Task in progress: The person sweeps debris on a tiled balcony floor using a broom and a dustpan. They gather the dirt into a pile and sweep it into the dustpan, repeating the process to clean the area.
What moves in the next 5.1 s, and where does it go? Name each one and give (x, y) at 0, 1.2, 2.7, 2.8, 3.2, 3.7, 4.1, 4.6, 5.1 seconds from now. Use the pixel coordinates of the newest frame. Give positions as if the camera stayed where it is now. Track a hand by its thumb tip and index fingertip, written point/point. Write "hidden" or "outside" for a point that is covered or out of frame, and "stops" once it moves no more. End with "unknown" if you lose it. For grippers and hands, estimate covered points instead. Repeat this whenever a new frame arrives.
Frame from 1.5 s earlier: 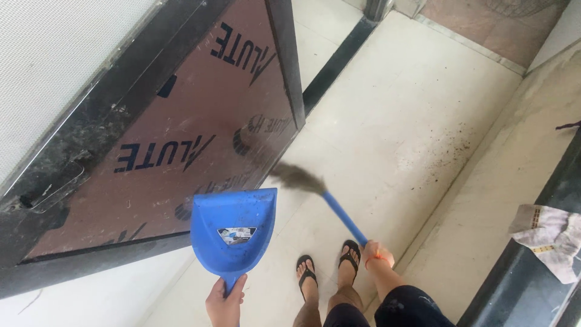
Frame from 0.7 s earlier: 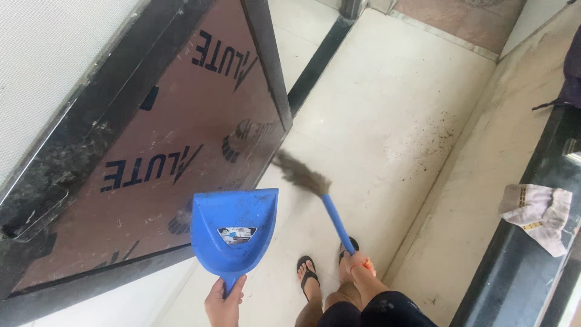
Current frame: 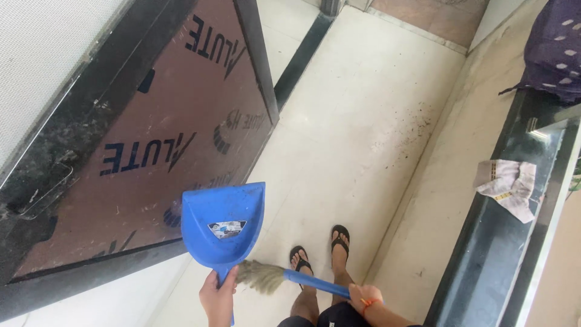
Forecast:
blue plastic dustpan: (223, 226) (240, 202) (263, 96) (268, 87) (295, 19) outside outside outside outside
grass broom with blue handle: (287, 274) (377, 181) (321, 86) (314, 87) (324, 64) (359, 19) (341, 6) outside outside
left hand: (236, 268)/(232, 271) (252, 244)/(247, 247) (260, 125)/(254, 121) (262, 117)/(257, 114) (282, 45)/(279, 47) (286, 14)/(282, 16) (276, 6)/(271, 4) outside outside
right hand: (350, 297)/(356, 291) (406, 259)/(415, 265) (338, 141)/(348, 148) (335, 133)/(344, 140) (326, 102)/(334, 111) (333, 65)/(338, 78) (344, 42)/(350, 53) (350, 14)/(358, 21) outside

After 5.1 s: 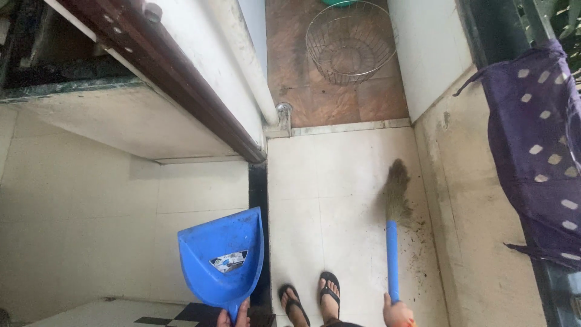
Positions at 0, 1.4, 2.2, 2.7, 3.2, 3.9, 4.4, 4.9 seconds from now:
blue plastic dustpan: (224, 259) (299, 106) (316, 170) (354, 228) (348, 203) (354, 213) (343, 216) (338, 210)
grass broom with blue handle: (391, 223) (326, 188) (397, 278) outside outside outside (326, 314) (325, 309)
left hand: (246, 299)/(238, 291) (273, 130)/(268, 127) (288, 192)/(284, 188) (320, 224)/(329, 202) (328, 196)/(339, 182) (338, 204)/(350, 197) (331, 203)/(342, 197) (325, 197)/(332, 192)
right hand: (379, 283)/(392, 298) (311, 262)/(317, 274) outside outside outside (328, 321)/outside (321, 313)/(338, 310) (319, 311)/(335, 305)

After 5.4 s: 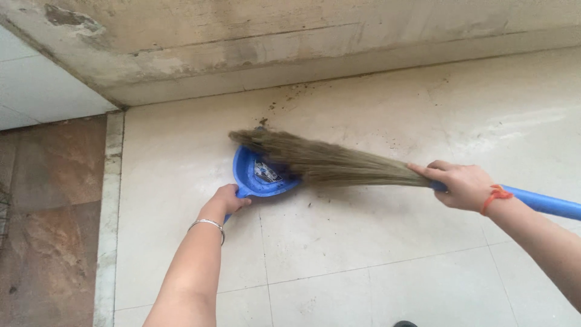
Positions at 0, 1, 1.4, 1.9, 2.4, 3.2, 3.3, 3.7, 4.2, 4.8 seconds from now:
blue plastic dustpan: (263, 169) (235, 174) (241, 189) (229, 197) (230, 199) (237, 181) (241, 178) (267, 148) (278, 144) (275, 153)
grass broom with blue handle: (434, 183) (417, 170) (472, 171) (416, 214) (431, 172) (511, 190) (549, 189) (553, 147) (485, 147) (505, 150)
left hand: (249, 203)/(240, 196) (224, 213)/(215, 211) (210, 227)/(204, 220) (210, 238)/(202, 231) (205, 243)/(197, 237) (211, 222)/(205, 211) (214, 218)/(208, 208) (243, 187)/(236, 180) (271, 181)/(259, 179) (266, 192)/(255, 190)
right hand: (437, 187)/(407, 163) (418, 176)/(385, 157) (475, 180)/(449, 152) (419, 222)/(385, 198) (436, 181)/(413, 155) (510, 198)/(491, 165) (544, 197)/(527, 159) (551, 161)/(543, 119) (487, 163)/(478, 131) (524, 160)/(478, 127)

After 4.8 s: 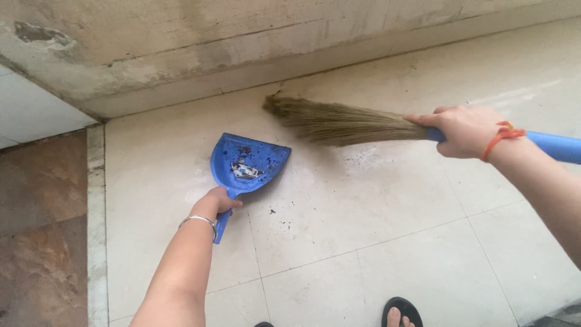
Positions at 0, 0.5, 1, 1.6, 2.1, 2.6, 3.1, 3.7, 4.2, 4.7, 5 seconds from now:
blue plastic dustpan: (246, 167) (207, 211) (226, 255) (251, 214) (218, 239) (213, 233) (199, 252) (205, 233) stops
grass broom with blue handle: (432, 133) (398, 147) (414, 147) (402, 203) (389, 153) (369, 187) (387, 171) (381, 160) (419, 150) (431, 138) (437, 133)
left hand: (240, 205)/(230, 205) (194, 258)/(186, 255) (209, 311)/(200, 305) (252, 256)/(244, 258) (216, 289)/(207, 288) (215, 278)/(207, 279) (199, 304)/(191, 304) (201, 264)/(157, 245) (196, 219)/(195, 203) (183, 216)/(181, 213) (178, 231)/(172, 230)
right hand: (448, 139)/(408, 116) (412, 151)/(383, 129) (423, 153)/(399, 132) (406, 210)/(372, 192) (393, 162)/(368, 145) (373, 194)/(340, 180) (392, 178)/(364, 161) (385, 165)/(357, 153) (415, 159)/(403, 142) (427, 149)/(415, 130) (434, 144)/(423, 125)

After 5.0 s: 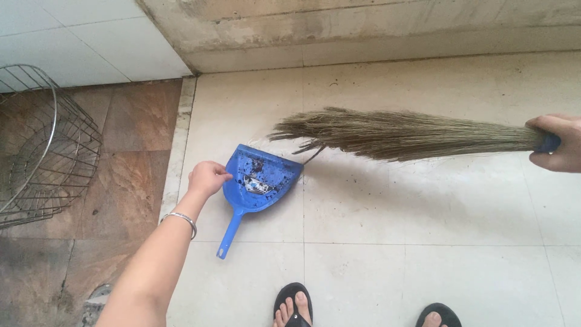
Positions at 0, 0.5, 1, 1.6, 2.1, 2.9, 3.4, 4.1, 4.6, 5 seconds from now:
blue plastic dustpan: (257, 183) (257, 183) (257, 183) (257, 183) (257, 183) (262, 184) (266, 140) (354, 98) (331, 93) (296, 84)
grass broom with blue handle: (543, 141) (547, 150) (546, 147) (565, 136) (541, 136) (540, 139) outside outside outside (550, 136)
left hand: (232, 177)/(226, 175) (265, 169)/(258, 139) (256, 160)/(258, 157) (241, 176)/(235, 174) (255, 175)/(251, 158) (261, 225)/(221, 191) (246, 173)/(238, 161) (309, 128)/(301, 105) (296, 129)/(285, 110) (271, 123)/(253, 106)
right hand: (534, 153)/(526, 128) (533, 163)/(525, 134) (536, 162)/(527, 133) (545, 151)/(550, 124) (528, 154)/(533, 127) (530, 158)/(528, 126) outside outside outside (539, 136)/(547, 117)

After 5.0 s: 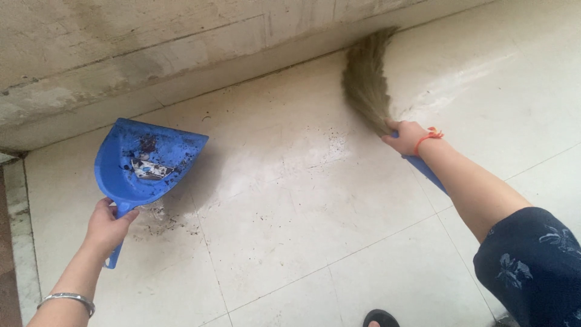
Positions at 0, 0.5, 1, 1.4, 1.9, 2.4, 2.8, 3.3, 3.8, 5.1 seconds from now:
blue plastic dustpan: (147, 163) (131, 187) (93, 220) (63, 242) (50, 281) (46, 293) (43, 299) (30, 315) (49, 282) (74, 208)
grass broom with blue handle: (393, 134) (353, 159) (306, 176) (275, 201) (282, 164) (282, 210) (276, 169) (255, 186) (297, 177) (307, 187)
left hand: (137, 211)/(112, 198) (119, 235)/(97, 223) (84, 269)/(62, 257) (53, 297)/(28, 286) outside outside outside outside outside (71, 264)/(54, 248)
right hand: (385, 138)/(387, 118) (344, 164)/(341, 143) (299, 185)/(292, 166) (270, 212)/(255, 194) (278, 179)/(263, 159) (279, 220)/(260, 205) (269, 183)/(259, 162) (262, 196)/(236, 186) (301, 188)/(273, 176) (304, 198)/(283, 179)

